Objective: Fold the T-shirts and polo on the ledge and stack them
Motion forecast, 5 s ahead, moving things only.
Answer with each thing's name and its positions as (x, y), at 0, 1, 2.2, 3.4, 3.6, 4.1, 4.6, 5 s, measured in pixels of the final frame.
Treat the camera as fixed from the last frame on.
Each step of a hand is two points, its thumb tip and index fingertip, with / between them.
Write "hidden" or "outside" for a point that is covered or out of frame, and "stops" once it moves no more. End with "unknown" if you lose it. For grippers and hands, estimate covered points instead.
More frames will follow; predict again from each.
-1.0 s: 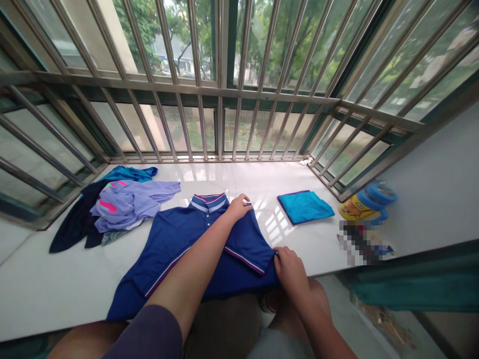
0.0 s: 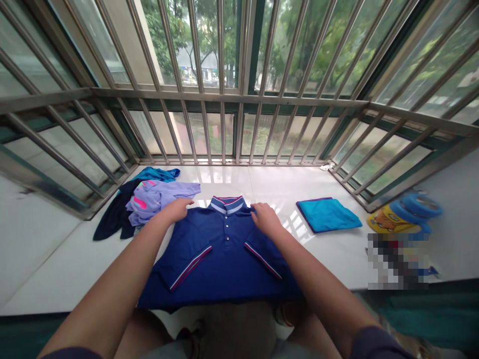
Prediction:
navy blue polo shirt: (226, 255) (223, 267) (223, 266) (231, 265) (232, 268) (231, 261) (233, 257) (235, 259)
left hand: (186, 211)/(195, 205) (171, 242)/(180, 239) (180, 238)/(178, 236) (163, 269)/(174, 265) (163, 279)/(174, 270) (196, 242)/(194, 227) (196, 232)/(194, 218) (194, 232)/(193, 219)
right hand: (251, 213)/(250, 208) (272, 232)/(260, 226) (274, 240)/(266, 228) (298, 256)/(288, 253) (301, 265)/(289, 255) (265, 241)/(262, 227) (286, 232)/(287, 223) (305, 254)/(307, 260)

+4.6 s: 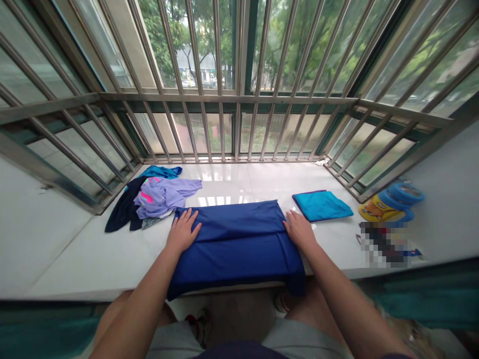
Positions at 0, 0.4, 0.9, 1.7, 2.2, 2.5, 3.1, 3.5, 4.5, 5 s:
navy blue polo shirt: (234, 245) (235, 247) (233, 245) (231, 247) (232, 247) (232, 247) (234, 241) (237, 257) (235, 243) (235, 244)
left hand: (199, 223)/(197, 212) (197, 224)/(196, 212) (174, 222)/(171, 224) (182, 230)/(178, 235) (182, 225)/(181, 222) (186, 214)/(190, 209) (179, 201)/(180, 200) (166, 288)/(180, 274) (192, 250)/(194, 235) (172, 270)/(172, 260)
right hand: (282, 222)/(284, 214) (300, 241)/(302, 247) (295, 232)/(297, 234) (279, 219)/(283, 229) (280, 217)/(285, 222) (274, 212)/(270, 203) (283, 200)/(279, 197) (309, 273)/(293, 262) (269, 238)/(267, 224) (301, 256)/(300, 243)

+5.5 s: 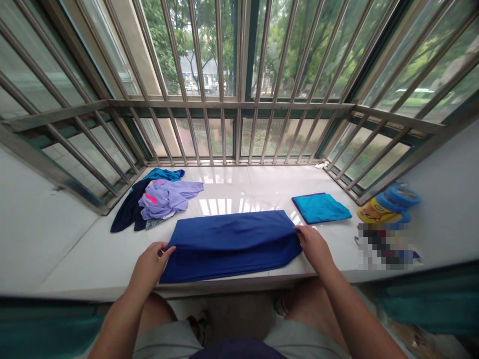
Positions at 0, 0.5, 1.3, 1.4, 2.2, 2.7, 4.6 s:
navy blue polo shirt: (234, 244) (234, 250) (234, 251) (235, 252) (243, 253) (222, 257) (323, 207)
left hand: (173, 248)/(168, 253) (168, 284)/(165, 282) (174, 273)/(178, 267) (174, 272)/(178, 266) (174, 280)/(173, 283) (195, 292)/(196, 289) (209, 262)/(208, 245)
right hand: (299, 233)/(292, 230) (307, 261)/(303, 254) (297, 252)/(300, 254) (301, 251)/(305, 257) (284, 226)/(288, 226) (192, 294)/(185, 283) (346, 193)/(357, 193)

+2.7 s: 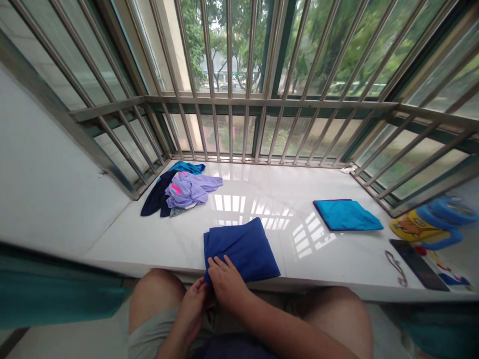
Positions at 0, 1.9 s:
navy blue polo shirt: (241, 251) (350, 214)
left hand: (214, 280)/(213, 278) (226, 254)/(226, 238)
right hand: (210, 281)/(204, 270) (380, 201)/(393, 202)

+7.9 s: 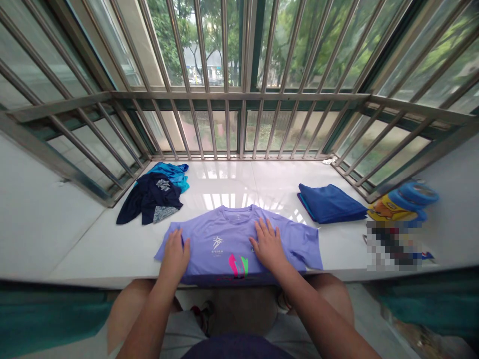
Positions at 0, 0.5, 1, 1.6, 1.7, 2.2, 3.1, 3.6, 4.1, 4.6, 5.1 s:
lavender printed T-shirt: (238, 245) (237, 245) (247, 241) (242, 240) (242, 241) (245, 239) (244, 239) (240, 235) (237, 235) (239, 236) (240, 237)
left hand: (187, 240)/(181, 230) (162, 230)/(163, 236) (205, 256)/(207, 238) (191, 242)/(192, 240) (190, 242)/(191, 241) (191, 245)/(194, 238) (218, 256)/(220, 242) (211, 231)/(211, 230) (178, 207)/(180, 210) (205, 223)/(206, 215) (190, 232)/(194, 229)
right hand: (250, 239)/(252, 224) (236, 228)/(239, 213) (238, 217)/(240, 205) (241, 208)/(241, 201) (239, 209)/(240, 205) (225, 224)/(227, 226) (226, 211)/(226, 200) (225, 202)/(224, 192) stops

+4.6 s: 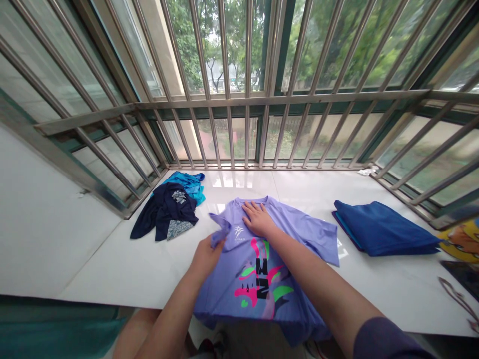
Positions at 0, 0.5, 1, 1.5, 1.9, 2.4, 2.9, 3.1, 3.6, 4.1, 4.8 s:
left hand: (222, 244)/(224, 235) (206, 254)/(210, 251) (203, 250)/(211, 246) (200, 248)/(208, 249) (198, 246)/(203, 244) (199, 249)/(207, 238) (204, 244)/(208, 241) (203, 244)/(207, 242) (197, 247)/(204, 248) (215, 268)/(221, 255) (236, 221)/(235, 210)
right hand: (244, 218)/(242, 206) (246, 215)/(243, 207) (242, 199)/(237, 199) (240, 197)/(237, 197) (236, 200)/(235, 198) (241, 257)/(237, 256) (248, 253)/(239, 246) (225, 276)/(224, 260) (213, 287)/(213, 280) (252, 278)/(252, 252) (295, 246)/(292, 235)

